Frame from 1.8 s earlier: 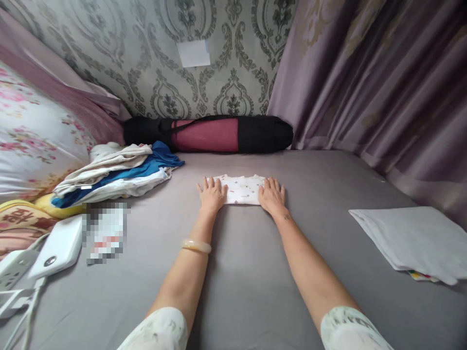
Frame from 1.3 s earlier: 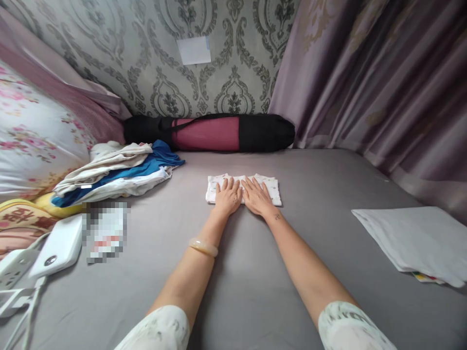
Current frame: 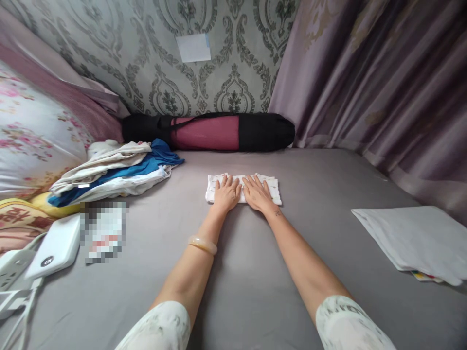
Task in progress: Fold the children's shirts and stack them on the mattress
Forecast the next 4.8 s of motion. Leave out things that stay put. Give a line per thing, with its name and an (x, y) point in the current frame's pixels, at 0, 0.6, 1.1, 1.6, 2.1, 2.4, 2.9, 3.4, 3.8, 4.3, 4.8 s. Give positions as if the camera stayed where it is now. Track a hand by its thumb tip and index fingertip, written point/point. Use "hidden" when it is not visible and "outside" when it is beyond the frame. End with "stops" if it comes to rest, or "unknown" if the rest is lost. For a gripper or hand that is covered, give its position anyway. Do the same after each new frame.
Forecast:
white patterned child's shirt, folded: (243, 190) (243, 190) (243, 190) (243, 190) (243, 190) (243, 189) (243, 188) (247, 184) (252, 171) (246, 196) (245, 201)
left hand: (240, 185)/(238, 178) (233, 182)/(230, 176) (226, 180)/(224, 174) (224, 183)/(220, 176) (218, 181)/(218, 174) (217, 182)/(220, 173) (218, 182)/(217, 177) (219, 175)/(217, 172) (219, 164)/(220, 159) (209, 201)/(221, 198) (229, 189)/(232, 180)
right hand: (246, 187)/(244, 178) (253, 184)/(252, 176) (260, 182)/(260, 174) (262, 184)/(263, 177) (267, 181)/(266, 176) (269, 181)/(267, 175) (269, 180)/(265, 176) (275, 174)/(272, 170) (282, 167)/(278, 164) (281, 199)/(274, 197) (256, 181)/(252, 175)

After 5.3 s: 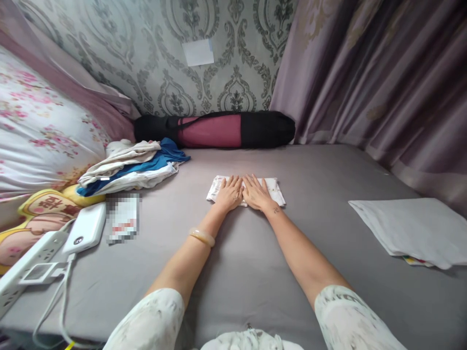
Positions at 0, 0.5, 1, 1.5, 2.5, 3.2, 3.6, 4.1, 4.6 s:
left hand: (243, 188)/(243, 178) (243, 188)/(239, 179) (242, 187)/(231, 178) (233, 182)/(224, 175) (235, 186)/(232, 180) (242, 189)/(239, 180) (243, 190)/(243, 181) (219, 172)/(222, 168) (213, 171)/(218, 169)
right hand: (246, 189)/(243, 178) (247, 187)/(247, 178) (251, 186)/(253, 179) (260, 184)/(265, 176) (258, 186)/(260, 179) (251, 187)/(252, 180) unknown

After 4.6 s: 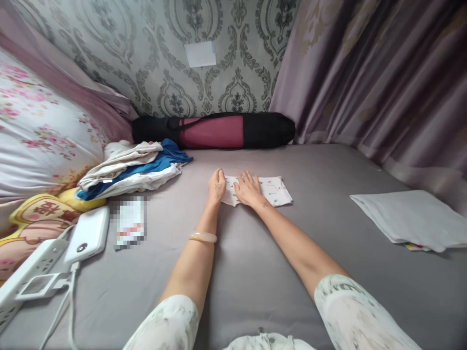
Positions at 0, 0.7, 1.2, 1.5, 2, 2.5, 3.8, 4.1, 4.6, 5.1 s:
left hand: (220, 171)/(224, 170) (208, 171)/(215, 171) (207, 170)/(214, 170) (219, 169)/(224, 167) (243, 188)/(245, 181) (248, 188)/(247, 181) (235, 184)/(230, 177) (235, 184)/(229, 178) (224, 183)/(219, 187) (227, 187)/(222, 188)
right hand: (236, 183)/(239, 176) (226, 185)/(230, 177) (217, 186)/(221, 177) (230, 180)/(232, 172) (247, 187)/(246, 178) (253, 186)/(253, 178) (271, 183)/(275, 177) (270, 184)/(274, 178) (288, 185)/(285, 188) (280, 189)/(279, 187)

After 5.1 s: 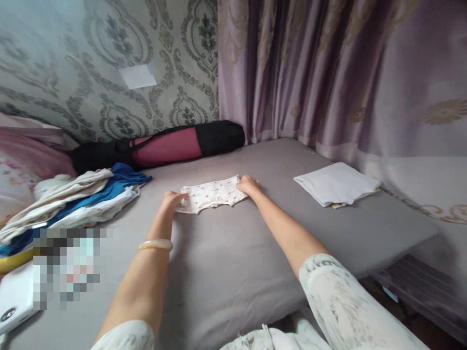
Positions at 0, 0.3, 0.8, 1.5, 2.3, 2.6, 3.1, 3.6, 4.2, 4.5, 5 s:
white patterned child's shirt, folded: (212, 194) (210, 194) (223, 189) (315, 174) (343, 180) (341, 181) (342, 182) (341, 183) (346, 182) stops
left hand: (189, 197)/(183, 199) (188, 196)/(183, 199) (206, 177)/(198, 183) (294, 173)/(288, 179) (320, 184)/(315, 182) (319, 187)/(315, 186) (325, 194)/(321, 190) (321, 197)/(320, 193) (302, 191)/(304, 188) (296, 194)/(294, 190) (263, 198)/(266, 200)
right hand: (238, 186)/(238, 184) (239, 187)/(240, 183) (250, 183)/(251, 178) (329, 159)/(327, 161) (363, 163)/(361, 163) (356, 166)/(362, 163) (347, 174)/(355, 169) (345, 174)/(350, 173) (313, 178)/(313, 173) (309, 180)/(311, 176) (311, 179)/(310, 177)

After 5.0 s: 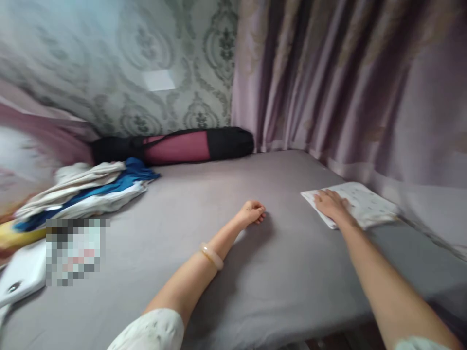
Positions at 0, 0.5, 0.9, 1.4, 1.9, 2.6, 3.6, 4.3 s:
cream long-sleeved child's shirt: (77, 184) (77, 184) (77, 184) (77, 184) (80, 176) (139, 169) (214, 183) (244, 194)
left hand: (264, 210)/(266, 212) (229, 205)/(231, 207) (125, 194)/(131, 196) (26, 208)/(18, 204) (52, 184)/(52, 184) (115, 140)/(116, 148) (212, 168)/(211, 170) (217, 182)/(220, 181)
right hand: (317, 196)/(317, 193) (244, 194)/(247, 201) (228, 197)/(232, 203) (228, 197)/(232, 203) (228, 197)/(232, 204) (229, 198)/(231, 204) (228, 179)/(227, 182) (249, 177)/(248, 185)

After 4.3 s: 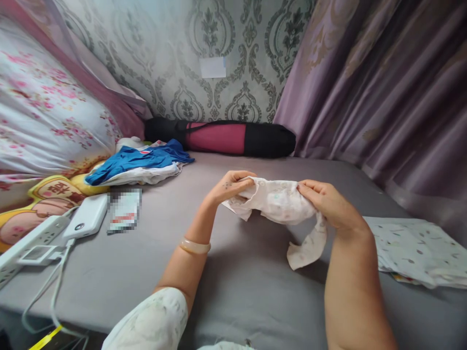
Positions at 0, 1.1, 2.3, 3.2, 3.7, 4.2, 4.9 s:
cream long-sleeved child's shirt: (281, 202) (269, 210) (279, 199) (246, 180) (247, 172) (246, 185) (252, 183)
left hand: (256, 183)/(259, 183) (264, 184)/(256, 195) (258, 179)/(253, 184) (210, 142)/(203, 147) (222, 135)/(217, 136) unknown
right hand: (296, 186)/(290, 194) (267, 196)/(265, 189) (304, 181)/(300, 178) (284, 157)/(290, 161) (279, 147)/(280, 150) (289, 154)/(288, 159) (301, 156)/(293, 156)

